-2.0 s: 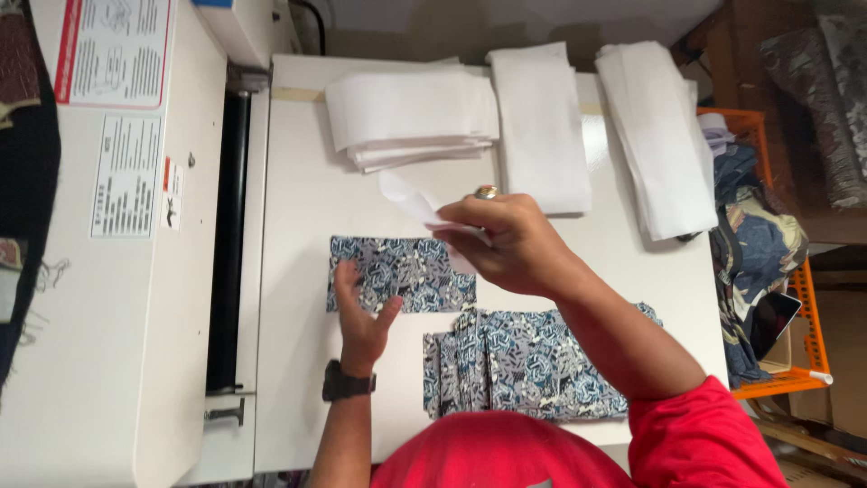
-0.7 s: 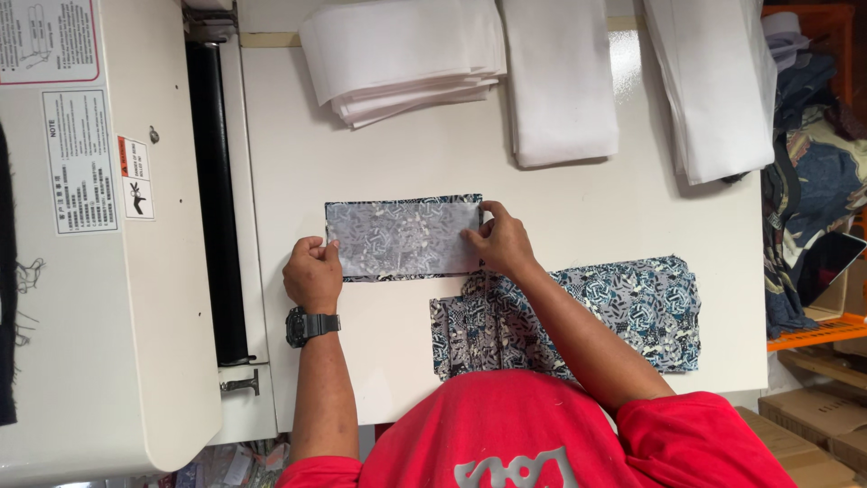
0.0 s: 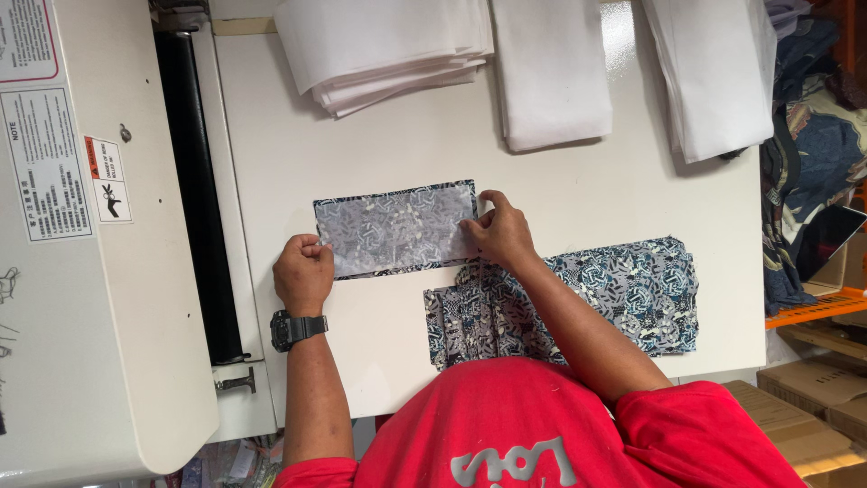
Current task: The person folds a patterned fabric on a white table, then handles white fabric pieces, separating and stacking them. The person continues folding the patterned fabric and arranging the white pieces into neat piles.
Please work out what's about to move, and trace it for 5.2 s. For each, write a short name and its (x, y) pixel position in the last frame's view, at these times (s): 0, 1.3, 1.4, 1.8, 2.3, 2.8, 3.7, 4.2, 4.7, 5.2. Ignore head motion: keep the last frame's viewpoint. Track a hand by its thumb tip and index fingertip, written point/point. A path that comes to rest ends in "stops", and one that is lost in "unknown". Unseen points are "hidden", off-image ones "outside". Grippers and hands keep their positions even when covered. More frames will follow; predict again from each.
patterned fabric piece: (397, 230) (397, 230) (397, 230) (381, 210) (273, 167) (252, 163) (226, 156) stops
white interfacing sheet: (397, 230) (399, 231) (400, 232) (381, 209) (272, 166) (251, 163) (225, 156) stops
patterned fabric piece: hidden hidden hidden hidden hidden hidden (573, 303) (595, 300) (599, 307) (464, 228)
left hand: (326, 247)/(316, 242) (327, 248)/(313, 242) (335, 246)/(320, 235) (432, 241)/(387, 211) (326, 193)/(279, 171) (300, 188)/(252, 172) (521, 309)/(496, 311) (523, 301)/(513, 308) (548, 324)/(549, 312) (397, 231)/(396, 238)
right hand: (464, 226)/(484, 200) (467, 227)/(486, 203) (478, 217)/(497, 199) (526, 189)/(548, 170) (522, 190)/(545, 170) (524, 188)/(546, 169) (618, 214)/(617, 210) (691, 274)/(691, 269) (586, 317)/(577, 271) (543, 196)/(546, 192)

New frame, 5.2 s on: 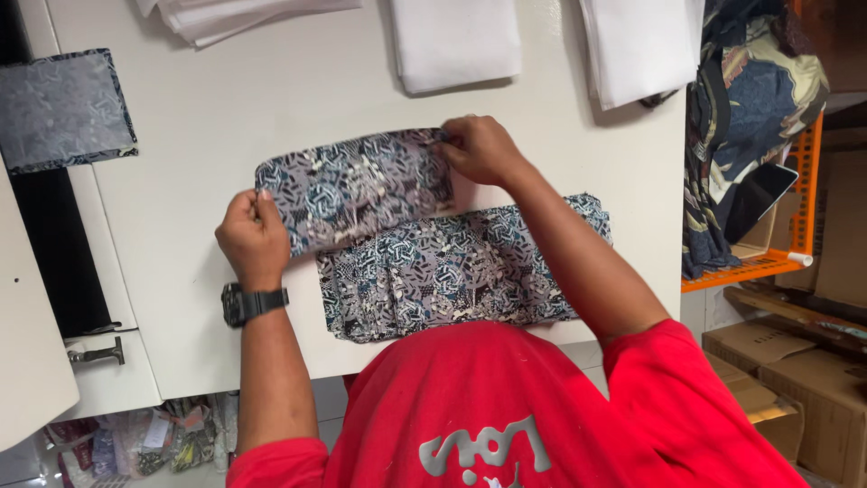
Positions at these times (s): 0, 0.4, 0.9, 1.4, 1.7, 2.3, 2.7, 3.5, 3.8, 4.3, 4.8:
patterned fabric piece: (356, 188) (334, 168) stops
white interfacing sheet: hidden hidden outside outside outside outside (354, 136) (380, 253) (381, 264) stops
left hand: (264, 193)/(268, 201) (223, 137)/(209, 135) outside/(127, 22) outside outside outside (263, 165)/(271, 161) (309, 273)/(314, 272) (309, 281)/(314, 279) (310, 282)/(314, 293) (312, 284)/(312, 289)
right hand: (436, 149)/(443, 145) (444, 119)/(451, 108) (439, 122)/(446, 119) (439, 119)/(445, 116) (437, 117)/(442, 114) (437, 122)/(442, 121) (502, 119)/(401, 125) (441, 238)/(457, 236) (442, 237)/(454, 240) (448, 242)/(462, 250) (447, 240)/(458, 241)

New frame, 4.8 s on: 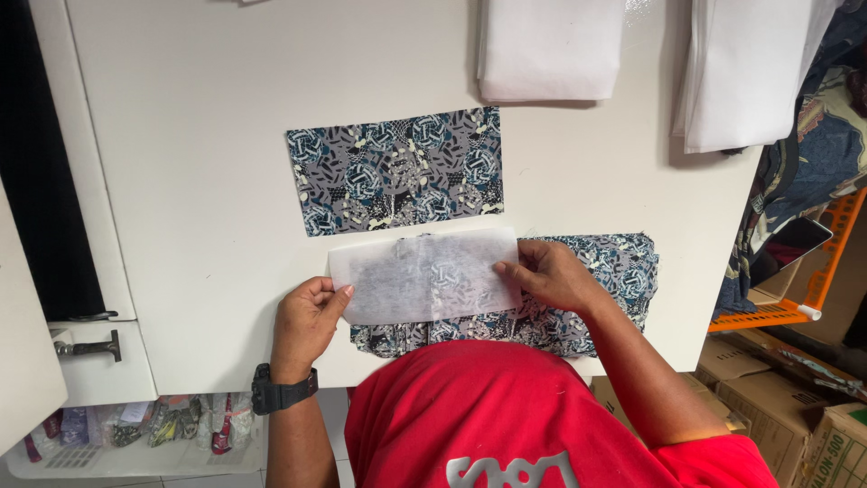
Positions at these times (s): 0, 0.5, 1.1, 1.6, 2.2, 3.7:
patterned fabric piece: (397, 172) (397, 172) (397, 172) (397, 172) (397, 172) (422, 211)
white interfacing sheet: (424, 277) (424, 279) (426, 277) (426, 279) (413, 223) (449, 275)
left hand: (349, 288)/(345, 290) (350, 289)/(343, 295) (350, 290)/(344, 294) (351, 295)/(346, 297) (324, 239)/(323, 235) (330, 250)/(327, 239)
right hand: (503, 267)/(508, 265) (503, 266)/(506, 275) (503, 267)/(514, 281) (505, 271)/(513, 280) (501, 219)/(506, 198) (532, 211)/(532, 208)

